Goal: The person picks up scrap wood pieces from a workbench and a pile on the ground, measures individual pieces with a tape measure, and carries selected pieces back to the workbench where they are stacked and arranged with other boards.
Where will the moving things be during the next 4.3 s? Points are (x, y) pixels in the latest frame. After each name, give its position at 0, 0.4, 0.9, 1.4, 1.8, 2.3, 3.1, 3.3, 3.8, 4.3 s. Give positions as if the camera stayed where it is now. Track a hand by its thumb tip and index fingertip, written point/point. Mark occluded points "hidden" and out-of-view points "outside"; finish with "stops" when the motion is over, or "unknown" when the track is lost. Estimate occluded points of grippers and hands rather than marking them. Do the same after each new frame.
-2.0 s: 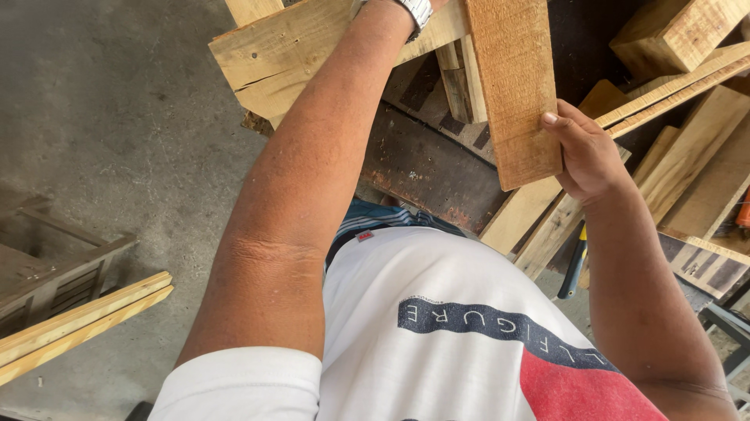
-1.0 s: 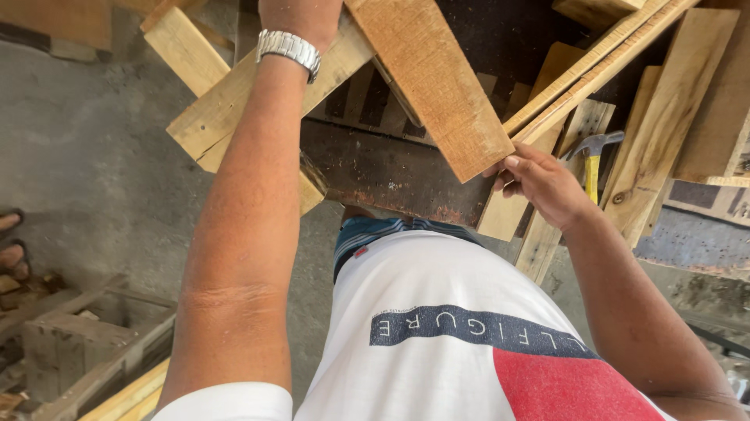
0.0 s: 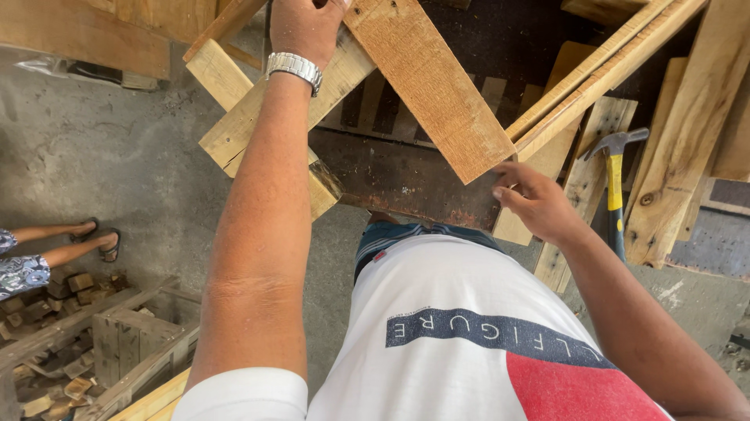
partly assembled wooden frame: (281, 99) (293, 105) (277, 86) (281, 79) (292, 79) (290, 77) (293, 84) (301, 82) (272, 81) (253, 96)
short wide reddish plank: (424, 80) (410, 78) (387, 47) (408, 48) (417, 48) (419, 47) (414, 50) (414, 55) (456, 116) (453, 167)
left hand: outside/(332, 6) outside/(346, 17) (235, 36)/(250, 23) (224, 179)/(224, 128) (232, 183)/(232, 132) (233, 181)/(235, 130) (214, 61)/(201, 52) (221, 50)/(228, 45) (144, 19)/outside (121, 97)/(93, 57)
right hand: (500, 191)/(500, 167) (443, 126)/(447, 62) (387, 86)/(377, 23) (406, 95)/(399, 25) (416, 95)/(405, 27) (420, 90)/(407, 23) (415, 84)/(404, 24) (407, 83)/(400, 12) (445, 133)/(480, 72) (405, 175)/(474, 159)

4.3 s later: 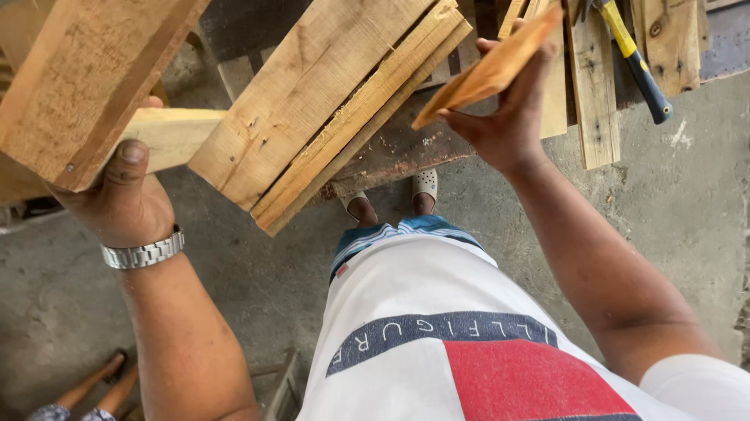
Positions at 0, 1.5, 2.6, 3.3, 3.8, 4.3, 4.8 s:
partly assembled wooden frame: (270, 82) (268, 110) (272, 96) (265, 82) (270, 63) (252, 43) (264, 34)
short wide reddish plank: (492, 68) (457, 50) (467, 40) (455, 45) (452, 50) (597, 62) outside
left hand: (140, 143)/(93, 111) (137, 142)/(112, 116) (154, 142)/(132, 121) (163, 150)/(115, 116) (257, 189)/(223, 163) (254, 194)/(207, 177) (290, 187)/(225, 167)
right hand: (439, 110)/(516, 40) (420, 99)/(478, 23) (427, 92)/(484, 23) (420, 92)/(474, 21) (414, 93)/(474, 11) (530, 94)/(617, 27) (630, 41)/(656, 15)

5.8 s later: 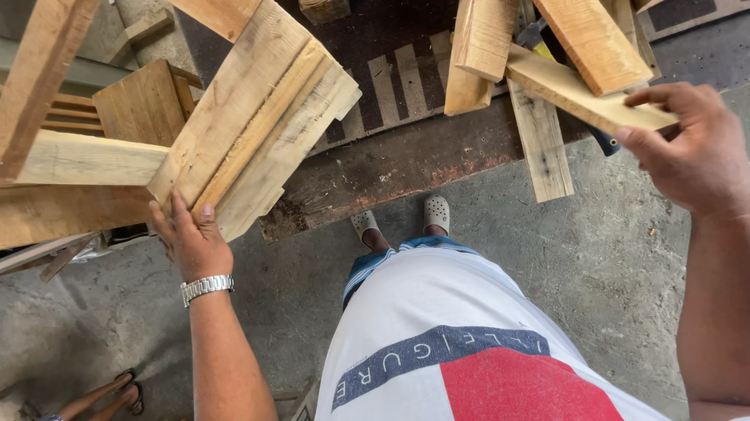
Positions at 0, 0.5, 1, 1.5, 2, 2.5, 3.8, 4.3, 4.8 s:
partly assembled wooden frame: (193, 117) (196, 95) (218, 102) (206, 81) (190, 57) (189, 62) (253, 129) (254, 138) (256, 137)
thin pale plank: (586, 94) (511, 159) (496, 158) stops
left hand: (209, 206)/(175, 191) (253, 213)/(181, 175) (289, 214)/(223, 157) (280, 154)/(226, 71) (184, 77)/(195, 22) (200, 115)/(135, 25) (246, 192)/(196, 124) (250, 193)/(193, 118) (392, 169)/(342, 102)
right hand: (624, 127)/(642, 109) (516, 247)/(538, 178) (489, 252)/(510, 193) (464, 231)/(482, 194) (320, 135)/(350, 74) (292, 116)/(303, 61) unknown

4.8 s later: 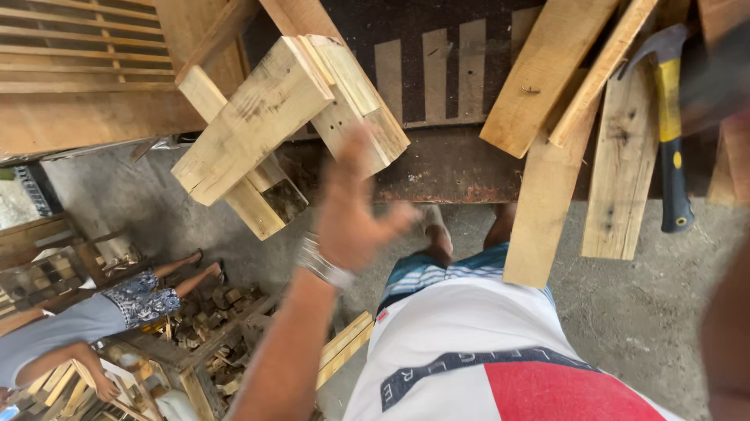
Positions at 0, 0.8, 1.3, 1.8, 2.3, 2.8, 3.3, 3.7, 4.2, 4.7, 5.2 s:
bundle of long thin planks: (568, 58) (568, 58) (568, 58) (568, 58) (568, 58) (568, 58) (568, 58) (568, 58) (613, 2) outside (568, 106)
red and black tape measure: hidden (446, 184) (484, 275) (471, 280) (472, 284) (471, 289) (481, 285) (526, 329) outside outside outside
left hand: (407, 211)/(358, 127) (392, 106)/(381, 101) (309, 26)/(279, 30) (304, 37)/(267, 32) (303, 42)/(273, 34) (303, 43)/(276, 35) (310, 33)/(293, 23) outside (606, 47)/outside (575, 31)/outside (548, 186)/(515, 159)
right hand: (642, 92)/(638, 92) (428, 209)/(444, 145) (464, 261)/(464, 258) (456, 286)/(463, 273) (458, 290)/(464, 282) (456, 296)/(461, 285) (465, 291)/(471, 276) (499, 333)/(556, 295) (522, 409)/outside outside outside

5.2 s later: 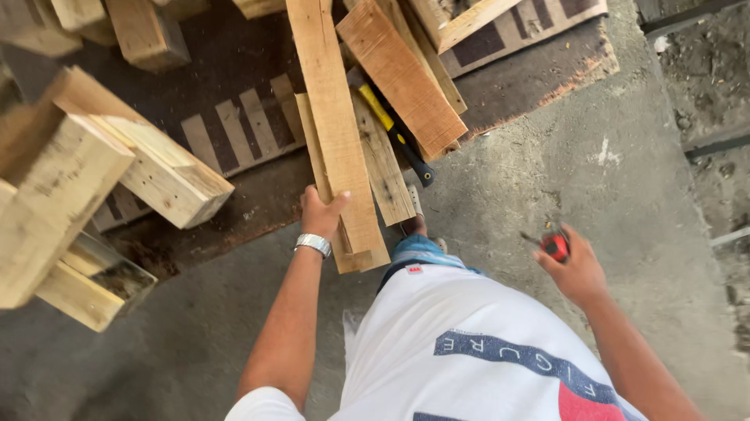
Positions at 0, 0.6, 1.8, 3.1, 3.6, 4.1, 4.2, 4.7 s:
short wide reddish plank: (401, 77) (401, 77) (343, 82) hidden hidden hidden hidden hidden
bundle of long thin planks: (334, 134) (342, 144) (196, 187) (295, 159) (311, 151) (306, 178) (302, 188) (292, 189)
yellowish plank with nail holes: hidden hidden hidden hidden hidden (320, 30) (334, 27) (274, 159)
left hand: (350, 192)/(325, 183) (366, 208)/(332, 207) (293, 240)/(264, 225) (319, 204)/(307, 186) (359, 186)/(323, 178) (349, 227)/(321, 208) (344, 247)/(319, 224) (321, 235)/(289, 218)
right hand: (530, 250)/(564, 220) (459, 10)/outside (381, 139)/(386, 85) unknown

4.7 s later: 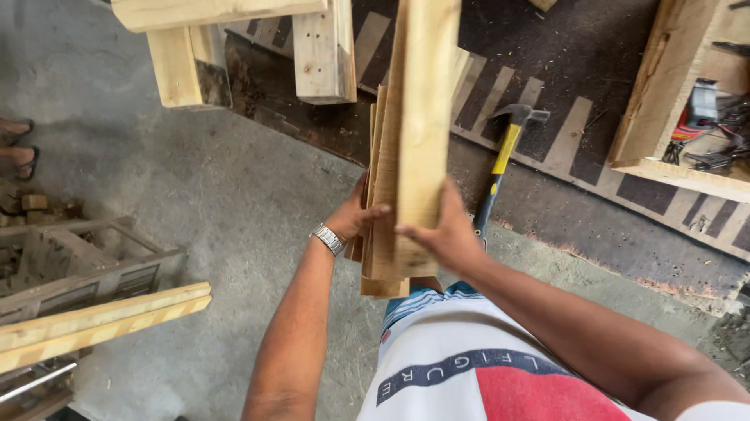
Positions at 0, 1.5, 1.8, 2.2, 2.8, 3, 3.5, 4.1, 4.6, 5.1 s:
bundle of long thin planks: (398, 152) (361, 272) (324, 379) outside outside outside outside outside outside outside
red and black tape measure: hidden (523, 208) (406, 261) (423, 245) (189, 259) (110, 314) outside outside outside outside
yellowish plank with nail holes: (424, 129) (350, 275) (315, 371) outside hidden hidden hidden hidden hidden hidden
left hand: (388, 210)/(371, 168) (338, 342)/(346, 286) outside/(319, 372) outside (275, 416)/outside (232, 420)/outside outside outside outside outside
right hand: (404, 228)/(447, 169) (525, 218)/(511, 179) (406, 269)/(389, 243) (398, 249)/(404, 229) (189, 278)/(196, 260) (112, 333)/(119, 314) outside outside outside outside

